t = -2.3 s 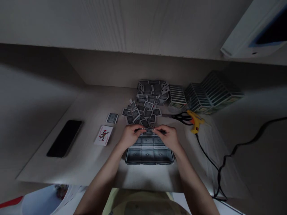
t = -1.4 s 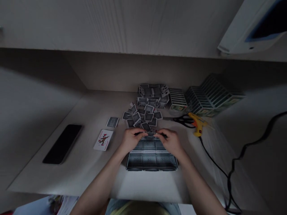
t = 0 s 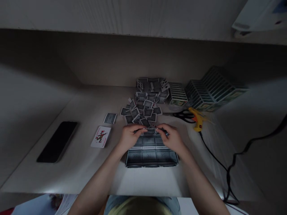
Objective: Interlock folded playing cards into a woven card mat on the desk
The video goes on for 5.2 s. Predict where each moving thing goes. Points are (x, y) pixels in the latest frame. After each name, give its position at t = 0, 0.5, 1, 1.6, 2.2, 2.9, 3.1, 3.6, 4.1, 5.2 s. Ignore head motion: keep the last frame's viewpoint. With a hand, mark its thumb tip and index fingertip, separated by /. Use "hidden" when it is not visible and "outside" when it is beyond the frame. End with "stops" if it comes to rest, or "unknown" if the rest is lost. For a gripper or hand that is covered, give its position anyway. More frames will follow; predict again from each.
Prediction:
woven playing-card tray: (151, 150) (151, 151) (151, 150) (151, 151) (151, 151) (151, 151) (151, 151) (151, 151) (151, 150) (155, 125)
left hand: (146, 129)/(147, 130) (146, 130)/(147, 130) (144, 128)/(146, 128) (144, 128)/(146, 127) (145, 129)/(146, 128) (146, 129)/(148, 128) (145, 128)/(147, 128) (145, 128)/(146, 127) (146, 131)/(147, 127) (143, 126)/(142, 126)
right hand: (158, 130)/(156, 131) (157, 130)/(154, 130) (157, 130)/(152, 129) (158, 129)/(152, 128) (157, 130)/(152, 128) (158, 130)/(151, 128) (157, 130)/(151, 129) (158, 128)/(154, 129) (157, 131)/(154, 132) (173, 128)/(154, 127)

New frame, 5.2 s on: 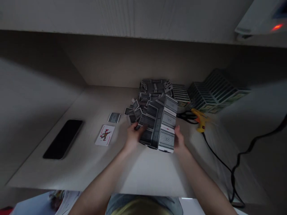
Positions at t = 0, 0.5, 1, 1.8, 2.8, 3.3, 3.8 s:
woven playing-card tray: (159, 124) (164, 129) (164, 129) (164, 130) (161, 138) (165, 132) (165, 131)
left hand: (147, 125)/(146, 125) (144, 123)/(143, 131) (145, 124)/(145, 130) (145, 124)/(143, 131) (145, 125)/(144, 135) (145, 123)/(146, 133) (147, 126)/(143, 134)
right hand: (176, 127)/(158, 126) (180, 128)/(162, 128) (178, 130)/(170, 130) (177, 132)/(169, 132) unknown

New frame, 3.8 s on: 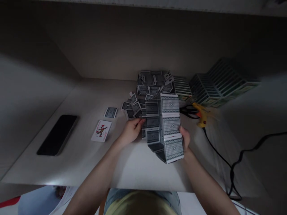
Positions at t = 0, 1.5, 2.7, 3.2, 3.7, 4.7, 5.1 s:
woven playing-card tray: (164, 127) (147, 148) (146, 158) (146, 158) (146, 158) (140, 146) (141, 146)
folded playing card: hidden (156, 121) hidden (157, 120) (161, 115) (160, 123) (158, 123)
left hand: (145, 121)/(141, 129) (140, 128)/(140, 126) (137, 113)/(144, 119) (141, 117)/(148, 122) (146, 127)/(148, 122) (147, 125)/(148, 124) (147, 126)/(148, 124)
right hand: (178, 126)/(168, 125) (180, 114)/(172, 113) (156, 120)/(152, 119) (155, 124)/(153, 120) (165, 117)/(166, 117) (163, 124)/(164, 120) (160, 125)/(160, 123)

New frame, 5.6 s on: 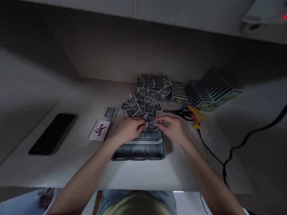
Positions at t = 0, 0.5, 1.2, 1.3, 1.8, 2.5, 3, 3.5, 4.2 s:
right hand: (156, 124)/(155, 121) (159, 123)/(154, 124) (157, 124)/(151, 121) (156, 123)/(151, 124) (157, 123)/(150, 125) (156, 122)/(150, 124) (159, 126)/(152, 127) (157, 124)/(153, 127) (156, 125)/(153, 129)

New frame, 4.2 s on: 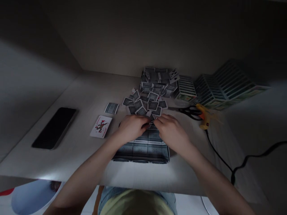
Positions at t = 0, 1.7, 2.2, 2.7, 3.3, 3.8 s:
woven playing-card tray: (142, 146) (159, 132) (165, 144) (167, 151) stops
folded playing card: (152, 125) (162, 98) (157, 108) (154, 112) stops
left hand: (148, 126)/(149, 125) (146, 118)/(144, 118) (149, 117)/(150, 118) (148, 118)/(151, 116) (151, 119)/(153, 119) (150, 118)/(152, 118)
right hand: (160, 124)/(156, 129) (188, 118)/(165, 118) (187, 124)/(169, 126) unknown

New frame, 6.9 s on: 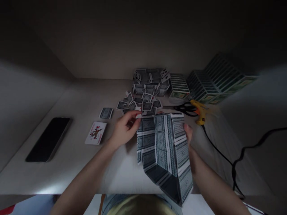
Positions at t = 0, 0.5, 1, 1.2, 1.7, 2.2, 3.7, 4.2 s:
woven playing-card tray: (165, 155) (164, 155) (164, 155) (163, 154) (161, 156) (165, 156) (164, 146) (162, 148)
folded playing card: (146, 122) (147, 122) (147, 123) (147, 122) (148, 123) (149, 125) (152, 116) (150, 117)
left hand: (140, 121)/(141, 115) (143, 120)/(141, 119) (142, 117)/(138, 125) (141, 118)/(137, 128) (140, 118)/(140, 126) (143, 121)/(140, 130) (144, 120)/(147, 117) (145, 123)/(151, 118)

